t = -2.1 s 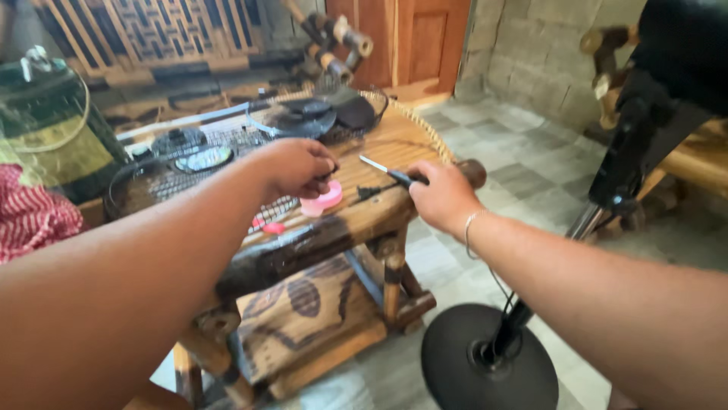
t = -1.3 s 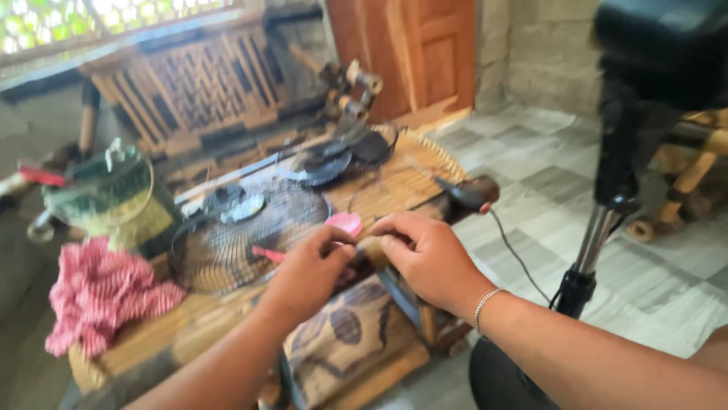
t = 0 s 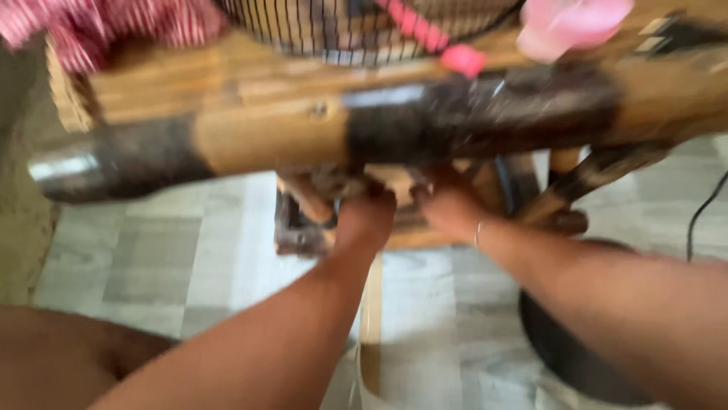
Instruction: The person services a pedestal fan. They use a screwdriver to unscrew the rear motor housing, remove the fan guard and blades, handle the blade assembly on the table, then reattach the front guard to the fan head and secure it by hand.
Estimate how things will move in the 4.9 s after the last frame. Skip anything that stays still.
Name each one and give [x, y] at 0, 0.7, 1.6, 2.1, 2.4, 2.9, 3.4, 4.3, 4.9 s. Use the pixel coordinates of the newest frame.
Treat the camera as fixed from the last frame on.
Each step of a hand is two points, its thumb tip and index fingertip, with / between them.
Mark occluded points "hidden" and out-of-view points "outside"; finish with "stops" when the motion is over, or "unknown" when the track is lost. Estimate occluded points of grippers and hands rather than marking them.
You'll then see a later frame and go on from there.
left hand: [385, 195]/[383, 201] [384, 207]/[378, 208] [385, 214]/[380, 217] [386, 218]/[383, 220] [387, 218]/[382, 221] [404, 236]/[410, 232] [537, 214]/[534, 205] unknown
right hand: [413, 201]/[410, 178] [364, 180]/[360, 163] [361, 173]/[361, 165] [364, 169]/[364, 163] [366, 173]/[367, 169] [410, 212]/[411, 212] [541, 200]/[539, 203] unknown

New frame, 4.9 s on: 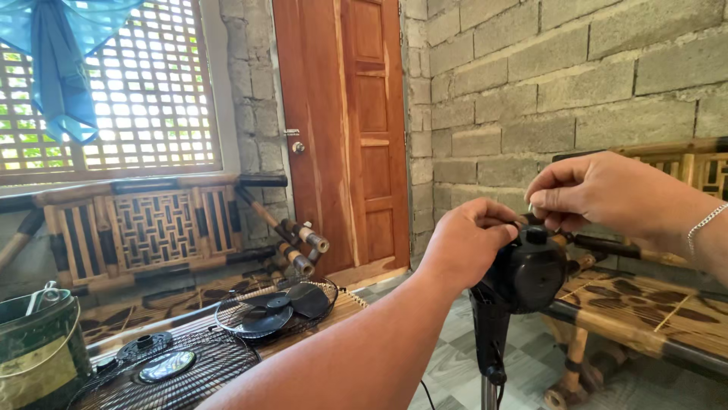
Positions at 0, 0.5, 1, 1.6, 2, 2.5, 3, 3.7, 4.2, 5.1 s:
left hand: [513, 232]/[513, 220] [512, 237]/[510, 217] [517, 243]/[509, 216] [539, 291]/[477, 211] [538, 287]/[479, 211] [538, 289]/[477, 212] [539, 290]/[478, 212] [542, 291]/[476, 212] [492, 306]/[431, 243] outside
right hand: [535, 195]/[534, 204] [525, 208]/[523, 215] [517, 225]/[519, 226] [517, 228]/[522, 230] [522, 233]/[520, 233] [525, 236]/[522, 235] [520, 236]/[518, 237] [529, 239]/[517, 228] [452, 246]/[444, 241] outside

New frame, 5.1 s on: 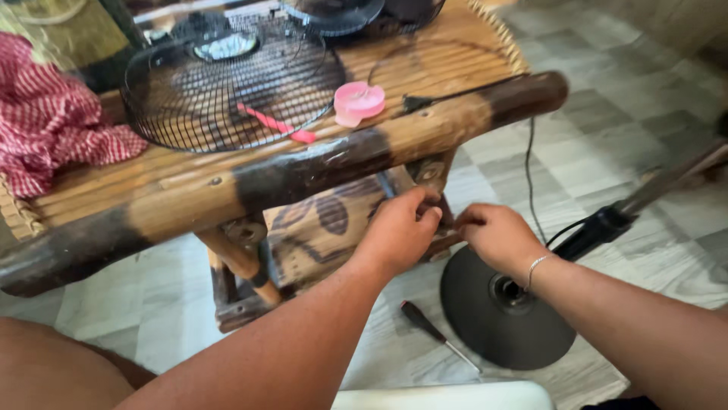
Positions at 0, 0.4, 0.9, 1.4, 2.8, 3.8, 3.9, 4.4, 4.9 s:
left hand: [438, 211]/[437, 199] [399, 247]/[393, 233] [381, 245]/[375, 233] [368, 256]/[367, 247] outside outside outside outside outside
right hand: [465, 230]/[457, 230] [431, 299]/[429, 299] [428, 330]/[422, 318] [417, 349]/[408, 345] unknown

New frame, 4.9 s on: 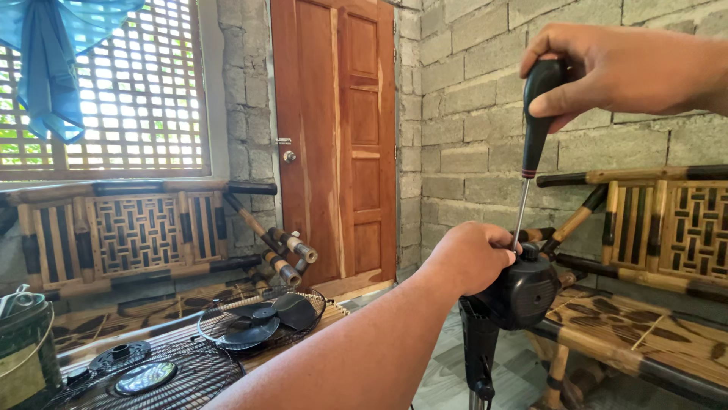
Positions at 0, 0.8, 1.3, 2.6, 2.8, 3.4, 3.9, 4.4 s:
black-handled screwdriver: [532, 153] [532, 153] [532, 150] [551, 153] [539, 155] [533, 154] [526, 154] [534, 155]
right hand: [534, 109]/[533, 79] [536, 105]/[530, 101] [548, 100]/[525, 93] [583, 105]/[555, 101] [570, 104]/[537, 100] [515, 114]/[532, 110] [511, 127]/[516, 115] [522, 132]/[518, 112]

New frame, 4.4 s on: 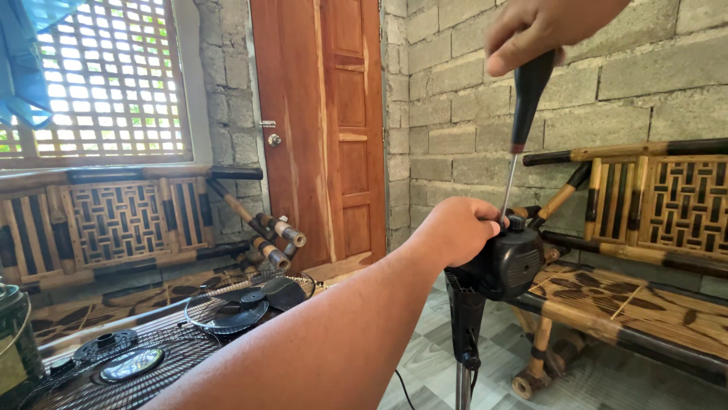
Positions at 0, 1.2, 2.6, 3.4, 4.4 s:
black-handled screwdriver: [521, 128] [516, 137] [513, 135] [510, 141] [369, 207]
left hand: [496, 228]/[504, 225] [498, 232]/[503, 228] [498, 231]/[501, 228] [499, 231]/[503, 229] [317, 261]/[324, 256]
right hand: [509, 104]/[504, 84] [498, 82]/[511, 80] [498, 100]/[495, 90] [499, 91]/[513, 86] [372, 180]/[373, 170]

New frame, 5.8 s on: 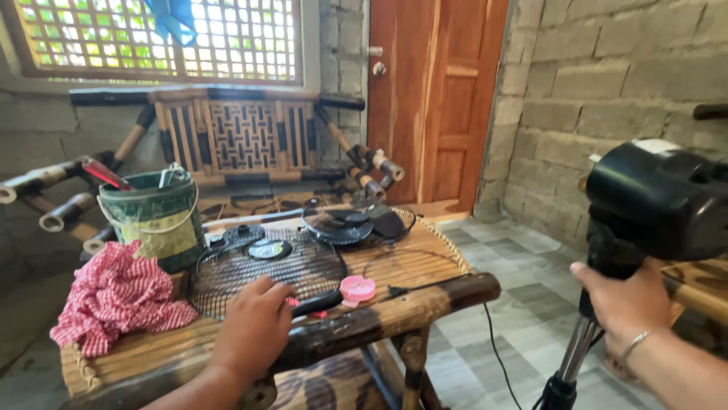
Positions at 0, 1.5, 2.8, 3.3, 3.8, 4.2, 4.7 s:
black-handled screwdriver: [307, 306] [293, 318] [293, 318] [293, 318] [293, 318] hidden hidden
black pedestal fan: [603, 285] [610, 286] [480, 354] [480, 354] [480, 354] [480, 354] [607, 284]
round black slotted motor cover: [242, 236] [242, 236] [241, 238] [297, 214] [411, 166] [531, 153] [689, 210]
left hand: [288, 305]/[293, 296] [357, 247]/[350, 244] [255, 228]/[249, 223] unknown
right hand: [576, 270]/[610, 267] [639, 285]/[587, 254] [375, 213]/[366, 215] [393, 230]/[384, 231] [436, 152]/[444, 145] [610, 139]/[599, 120] outside

